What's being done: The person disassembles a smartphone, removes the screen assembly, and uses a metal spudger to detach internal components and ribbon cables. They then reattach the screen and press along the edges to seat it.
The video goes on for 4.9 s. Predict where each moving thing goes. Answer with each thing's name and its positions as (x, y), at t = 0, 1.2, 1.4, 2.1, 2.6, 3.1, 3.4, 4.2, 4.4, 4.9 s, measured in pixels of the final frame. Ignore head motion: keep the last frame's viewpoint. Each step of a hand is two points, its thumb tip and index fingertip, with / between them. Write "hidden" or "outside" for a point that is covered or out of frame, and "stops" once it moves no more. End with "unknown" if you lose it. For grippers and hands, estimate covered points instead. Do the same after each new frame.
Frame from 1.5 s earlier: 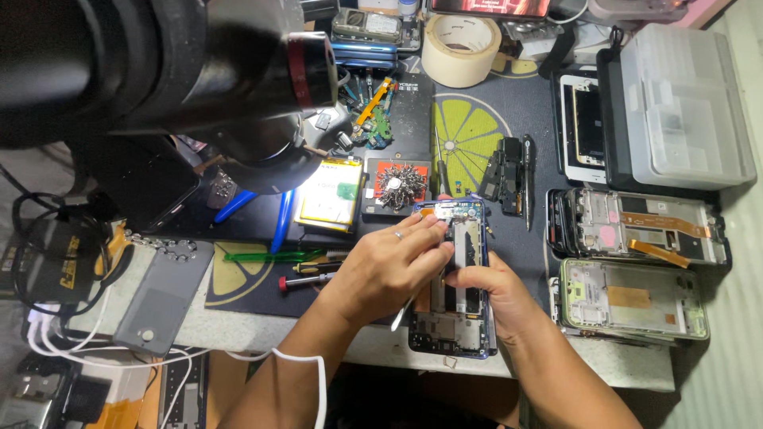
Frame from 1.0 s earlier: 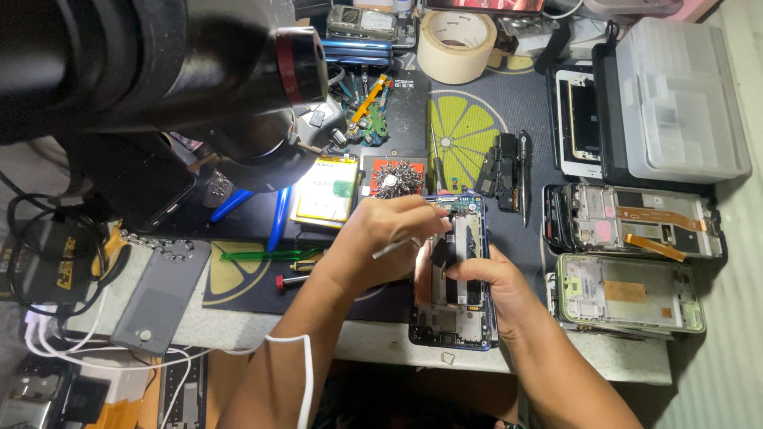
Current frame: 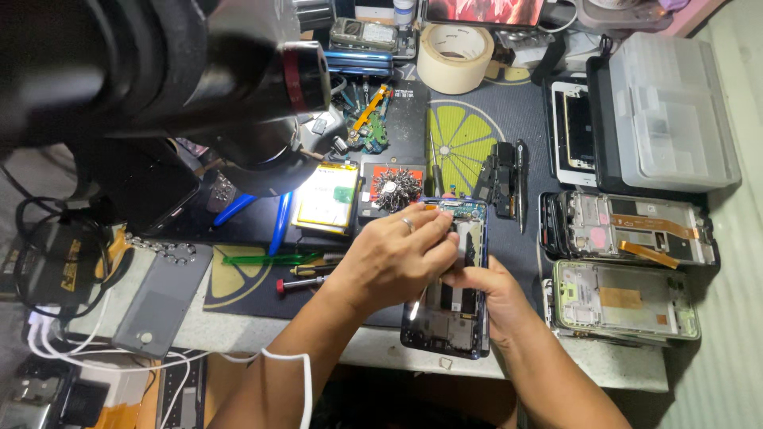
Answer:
blue phone midframe: (448, 280) (453, 273) (454, 275) (454, 276) (459, 275) (468, 266) (464, 270) (474, 253) (464, 260) (460, 262)
thin metal spudger: (418, 302) (437, 208) (435, 191) (427, 191) (396, 216) (379, 259) (395, 273) (430, 282) (430, 279) (426, 277)
left hand: (447, 256)/(450, 240) (451, 208)/(451, 204) (449, 206)/(449, 201) (446, 210)/(446, 206) (440, 217)/(443, 211) (432, 235)/(425, 235) (439, 253)/(435, 244) (483, 263)/(461, 211) (479, 252)/(458, 212) (459, 239)/(453, 218)
right hand: (454, 274)/(441, 250) (458, 270)/(441, 247) (460, 276)/(432, 247) (461, 274)/(428, 250) (467, 263)/(437, 237) (474, 249)/(445, 241) (474, 252)/(447, 248) (538, 228)/(476, 183) (522, 236)/(467, 197) (502, 236)/(450, 225)

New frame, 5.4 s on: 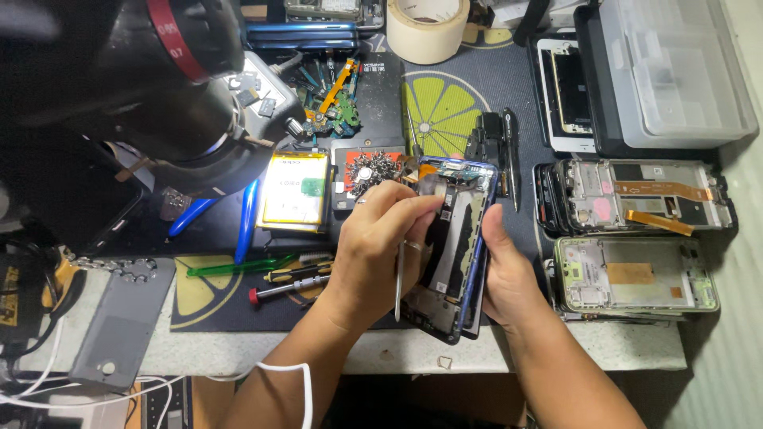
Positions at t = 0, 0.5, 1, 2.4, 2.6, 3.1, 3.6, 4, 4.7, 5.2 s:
blue phone midframe: (448, 249) (465, 237) (448, 264) (453, 261) (449, 269) (452, 274) (450, 279) (452, 278) (453, 289) (456, 293)
thin metal spudger: (399, 265) (408, 265) (331, 253) (374, 258) (381, 251) stops
left hand: (431, 216)/(436, 195) (446, 310)/(456, 235) (362, 194)/(364, 188) (418, 217)/(399, 173) (423, 224)/(401, 165) (412, 212)/(406, 188) (418, 216)/(412, 186) (418, 217)/(412, 187) (412, 206)/(411, 194) (413, 204)/(408, 194)
right hand: (502, 210)/(437, 208) (524, 197)/(448, 198) (476, 197)/(415, 215) (505, 197)/(449, 175) (497, 209)/(438, 187) (492, 214)/(435, 191) (498, 226)/(430, 197) (501, 214)/(429, 193) (499, 218)/(422, 207) (498, 211)/(426, 198)

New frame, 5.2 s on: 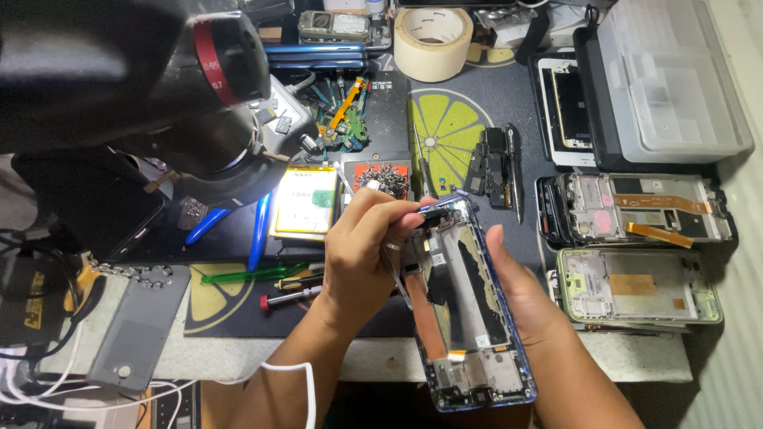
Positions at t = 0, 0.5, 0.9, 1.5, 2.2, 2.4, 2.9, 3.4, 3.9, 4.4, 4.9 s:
blue phone midframe: (463, 300) (461, 296) (462, 296) (460, 296) (467, 305) (465, 297) (462, 296) (448, 304) (458, 329) (431, 319) (430, 319)
screen assembly with black ribbon cable: hidden hidden hidden hidden hidden hidden hidden (496, 259) (490, 227) (506, 220) (502, 228)
thin metal spudger: (391, 265) (391, 265) (395, 269) (381, 271) (368, 279) (374, 278) (372, 272) (363, 272) (410, 275) (392, 262) (388, 263)
left hand: (420, 215)/(416, 205) (420, 216)/(416, 201) (422, 220)/(419, 203) (417, 233)/(418, 204) (403, 229)/(400, 210) (406, 226)/(405, 203) (397, 220)/(397, 198) (401, 223)/(401, 198) (455, 279)/(469, 254) (412, 256)/(433, 234) (418, 250)/(422, 238)
right hand: (501, 221)/(431, 209) (500, 222)/(433, 215) (501, 225)/(434, 209) (493, 226)/(436, 227) (486, 224)/(433, 237) (479, 242)/(422, 248) (483, 237)/(452, 237) (482, 211)/(458, 176) (510, 196)/(471, 179) (499, 216)/(490, 170) (528, 188)/(497, 186)

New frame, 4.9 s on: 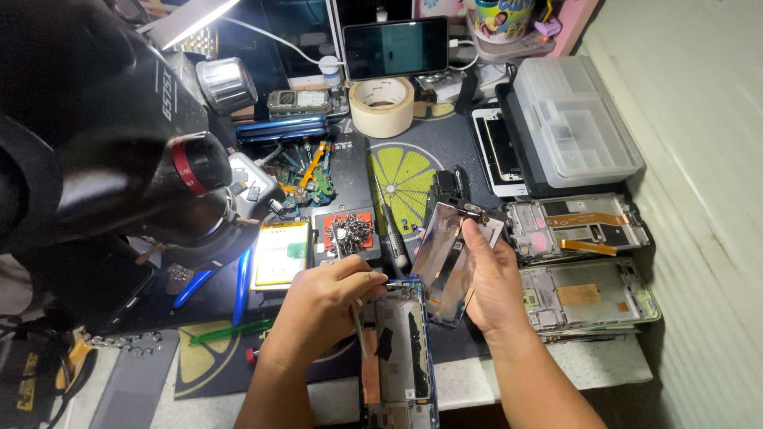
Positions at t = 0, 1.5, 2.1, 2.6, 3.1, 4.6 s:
blue phone midframe: (397, 355) (402, 351) (381, 354) (436, 333) (446, 322) (432, 331)
screen assembly with black ribbon cable: (454, 262) (456, 265) (488, 258) (566, 247) (536, 255) (442, 301)
thin metal spudger: (354, 307) (350, 321) (337, 326) (373, 264) (392, 232) (377, 300)
left hand: (380, 291)/(382, 280) (374, 283)/(377, 269) (368, 280)/(369, 264) (401, 274)/(407, 260) (422, 262)/(428, 248) (402, 268)/(390, 261)
right hand: (470, 225)/(445, 225) (487, 226)/(463, 223) (570, 244)/(531, 226) (658, 251)/(623, 201) (634, 248)/(589, 214) (460, 247)/(443, 251)

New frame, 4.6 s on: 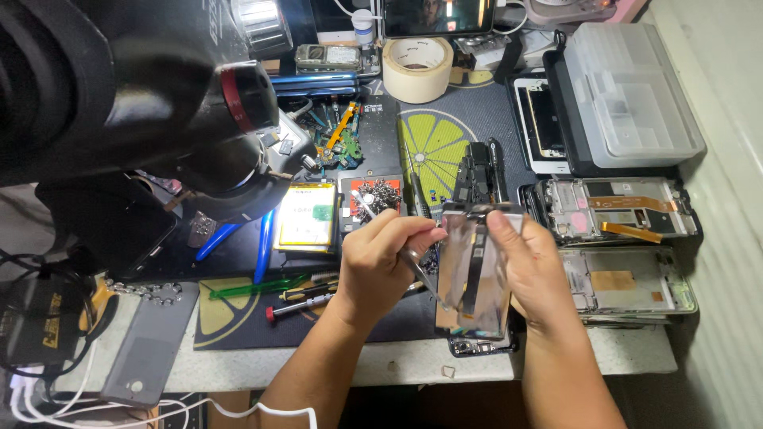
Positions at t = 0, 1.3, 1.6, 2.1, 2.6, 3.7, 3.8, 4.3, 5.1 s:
screen assembly with black ribbon cable: (476, 269) (459, 223) (469, 215) (467, 223) (467, 230) (484, 335) (445, 342) (247, 344) (215, 320)
thin metal spudger: (411, 261) (339, 250) (344, 250) (352, 254) (359, 260) (336, 384) (336, 395) (187, 392) (173, 357)
left hand: (440, 231)/(429, 222) (373, 196)/(375, 204) (386, 203)/(387, 209) (393, 212)/(389, 217) (396, 218)/(391, 226) (403, 403)/(357, 393) (393, 402)/(343, 399) (210, 393)/(207, 384) (185, 358)/(184, 357)
right hand: (496, 217)/(476, 220) (541, 218)/(515, 185) (514, 229)/(530, 175) (508, 233)/(524, 179) (504, 235)/(521, 183) (523, 336)/(528, 288) (478, 338)/(482, 290) (264, 350)/(261, 321) (263, 330)/(260, 305)

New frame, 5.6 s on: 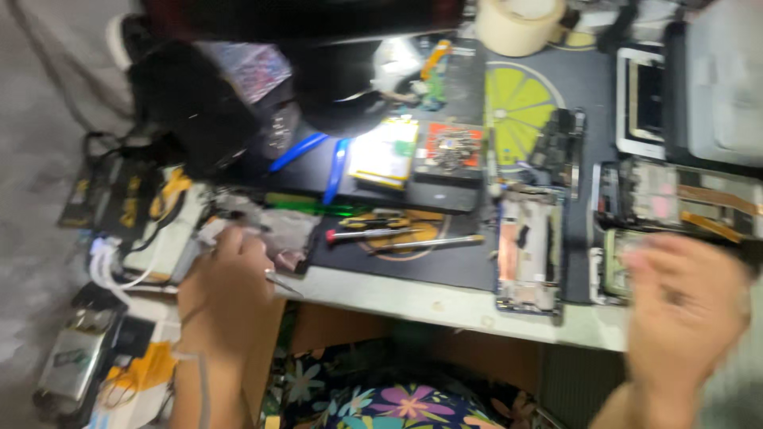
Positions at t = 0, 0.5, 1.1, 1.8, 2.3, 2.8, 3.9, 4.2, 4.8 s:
blue phone midframe: (529, 249) (529, 249) (540, 250) (540, 252) (568, 228) (559, 218) (547, 232) stops
thin metal spudger: (277, 284) (384, 291) (516, 239) (510, 240) (527, 230) (526, 213) (519, 226) (517, 230) (511, 224)
left hand: (261, 271)/(258, 261) (360, 248)/(376, 234) (512, 211)/(522, 173) (519, 228)/(519, 209) (542, 201)/(556, 170) (542, 200)/(564, 172) (533, 213)/(554, 177) (531, 212)/(554, 177) (528, 208)/(547, 176)
right hand: (637, 256)/(636, 267) (628, 304)/(634, 311) (504, 275)/(574, 227) (520, 269)/(594, 210) (565, 216)/(583, 172) (576, 180)/(573, 160) (560, 188)/(561, 170) (558, 187)/(557, 168) (552, 199)/(559, 167)

